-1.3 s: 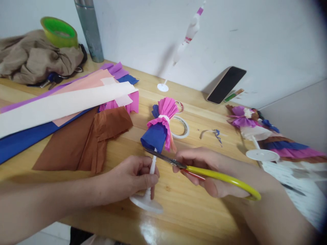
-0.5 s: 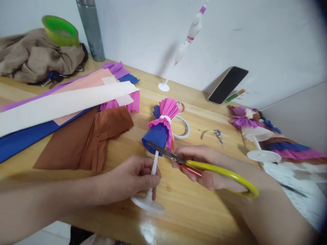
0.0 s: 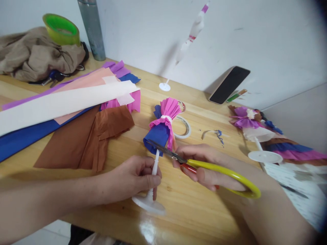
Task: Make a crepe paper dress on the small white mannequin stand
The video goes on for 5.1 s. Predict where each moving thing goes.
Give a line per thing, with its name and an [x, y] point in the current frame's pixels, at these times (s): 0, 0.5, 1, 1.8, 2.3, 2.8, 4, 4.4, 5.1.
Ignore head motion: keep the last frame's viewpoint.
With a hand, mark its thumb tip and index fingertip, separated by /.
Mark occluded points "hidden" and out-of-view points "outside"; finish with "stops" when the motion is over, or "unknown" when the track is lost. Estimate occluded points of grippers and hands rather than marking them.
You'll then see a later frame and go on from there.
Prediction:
scissors with yellow and red handles: [192, 164] [191, 164] [191, 164] [191, 169] [199, 175] [195, 170] [192, 168] [192, 168] [191, 173]
right hand: [191, 178]/[177, 170] [181, 174]/[179, 172] [183, 178]/[180, 172] [190, 191]/[176, 175] [210, 215]/[182, 179] [194, 199]/[176, 172] [178, 179]/[174, 173] [178, 179]/[174, 173] [184, 193]/[178, 179]

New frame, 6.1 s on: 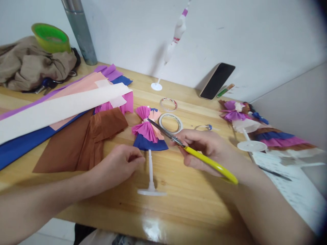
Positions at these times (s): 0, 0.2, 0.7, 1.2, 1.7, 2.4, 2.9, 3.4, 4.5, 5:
white mannequin stand with pink, peach and blue paper dress: [150, 141] [150, 141] [150, 141] [150, 141] [150, 141] [150, 141] [150, 141] [150, 141] [151, 140] [149, 114]
scissors with yellow and red handles: [189, 150] [180, 156] [168, 163] [184, 140] [196, 132] [190, 136] [204, 125] [218, 122] [208, 137] hidden
left hand: [147, 159]/[140, 170] [135, 130]/[136, 141] [148, 149]/[135, 157] [134, 135]/[121, 140] [139, 136]/[116, 159] [144, 146]/[119, 159] [145, 144]/[128, 163] [171, 150]/[144, 171] [160, 168]/[147, 174] [153, 151]/[149, 167]
right hand: [175, 162]/[178, 154] [166, 166]/[170, 155] [171, 156]/[165, 153] [189, 135]/[182, 129] [198, 129]/[188, 122] [191, 132]/[183, 125] [202, 123]/[197, 114] [209, 121]/[205, 109] [191, 137]/[191, 129] unknown

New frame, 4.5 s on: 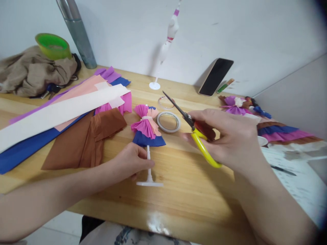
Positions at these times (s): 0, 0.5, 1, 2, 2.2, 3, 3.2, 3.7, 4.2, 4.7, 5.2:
white mannequin stand with pink, peach and blue paper dress: [148, 137] [145, 113] [152, 115] [144, 98] [148, 108] [151, 120] [155, 127] [152, 127] [149, 133] [150, 134] [146, 133]
scissors with yellow and red handles: [196, 131] hidden hidden [164, 143] [165, 143] [169, 142] stops
left hand: [156, 164]/[144, 169] [147, 147]/[144, 162] [153, 154]/[148, 164] [142, 133]/[139, 139] [145, 140]/[143, 143] [152, 152]/[147, 155] [154, 159]/[149, 161] [140, 135]/[134, 145] [131, 122]/[133, 125] [117, 105]/[117, 113] [111, 108]/[110, 111]

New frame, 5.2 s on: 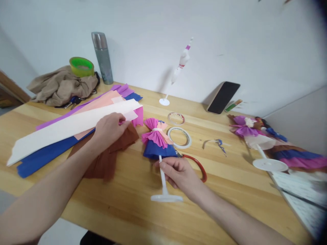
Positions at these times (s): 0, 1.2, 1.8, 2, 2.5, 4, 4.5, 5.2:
small brown crepe paper piece: [125, 137] [173, 110] [178, 113] [179, 115] [176, 104] [173, 116] [171, 111] [170, 107]
left hand: [127, 120]/[125, 123] [171, 90]/[181, 81] [164, 109]/[176, 100] [174, 112]/[178, 103] [172, 86]/[168, 96] [175, 105]/[176, 107] [173, 104]/[175, 101] [169, 98]/[168, 97]
right hand: [156, 163]/[165, 178] [182, 95]/[171, 90] [182, 101]/[182, 96] [183, 101]/[182, 97] [183, 99]/[182, 92] [180, 101]/[180, 105] [177, 101]/[176, 108] [178, 105]/[179, 95]

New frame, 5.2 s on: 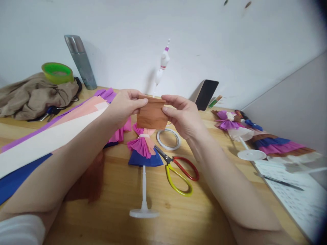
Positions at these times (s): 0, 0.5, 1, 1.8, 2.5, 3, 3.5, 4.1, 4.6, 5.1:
small brown crepe paper piece: [152, 113] [151, 114] [157, 118] [160, 119] [160, 118] [162, 117] [162, 122] [162, 127] [163, 125] [164, 119]
left hand: [151, 102]/[151, 102] [154, 106]/[153, 104] [162, 113]/[160, 107] [168, 116]/[163, 116] [168, 116]/[163, 121] [172, 123]/[166, 122] [169, 131]/[165, 126] [167, 137]/[164, 133] [170, 137]/[166, 132] [171, 115]/[166, 118]
right hand: [161, 109]/[162, 98] [159, 107]/[161, 103] [160, 109]/[163, 107] [167, 104]/[170, 104] [165, 104]/[161, 106] [163, 107]/[166, 106] [172, 102]/[172, 104] [169, 109]/[169, 106] [170, 105]/[172, 104] [166, 105]/[169, 104]

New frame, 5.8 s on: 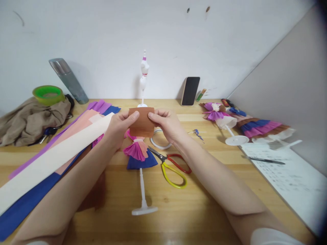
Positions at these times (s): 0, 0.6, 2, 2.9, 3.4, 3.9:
small brown crepe paper piece: [142, 122] [142, 123] [143, 119] stops
left hand: [141, 112]/[144, 114] [137, 115]/[130, 123] [140, 112]/[136, 114] [137, 115]/[135, 116] [137, 114]/[132, 115] [137, 114]/[135, 108]
right hand: [146, 114]/[152, 121] [147, 113]/[151, 119] [149, 111]/[150, 113] [149, 115]/[153, 115] [147, 115]/[154, 115] [148, 116]/[149, 107]

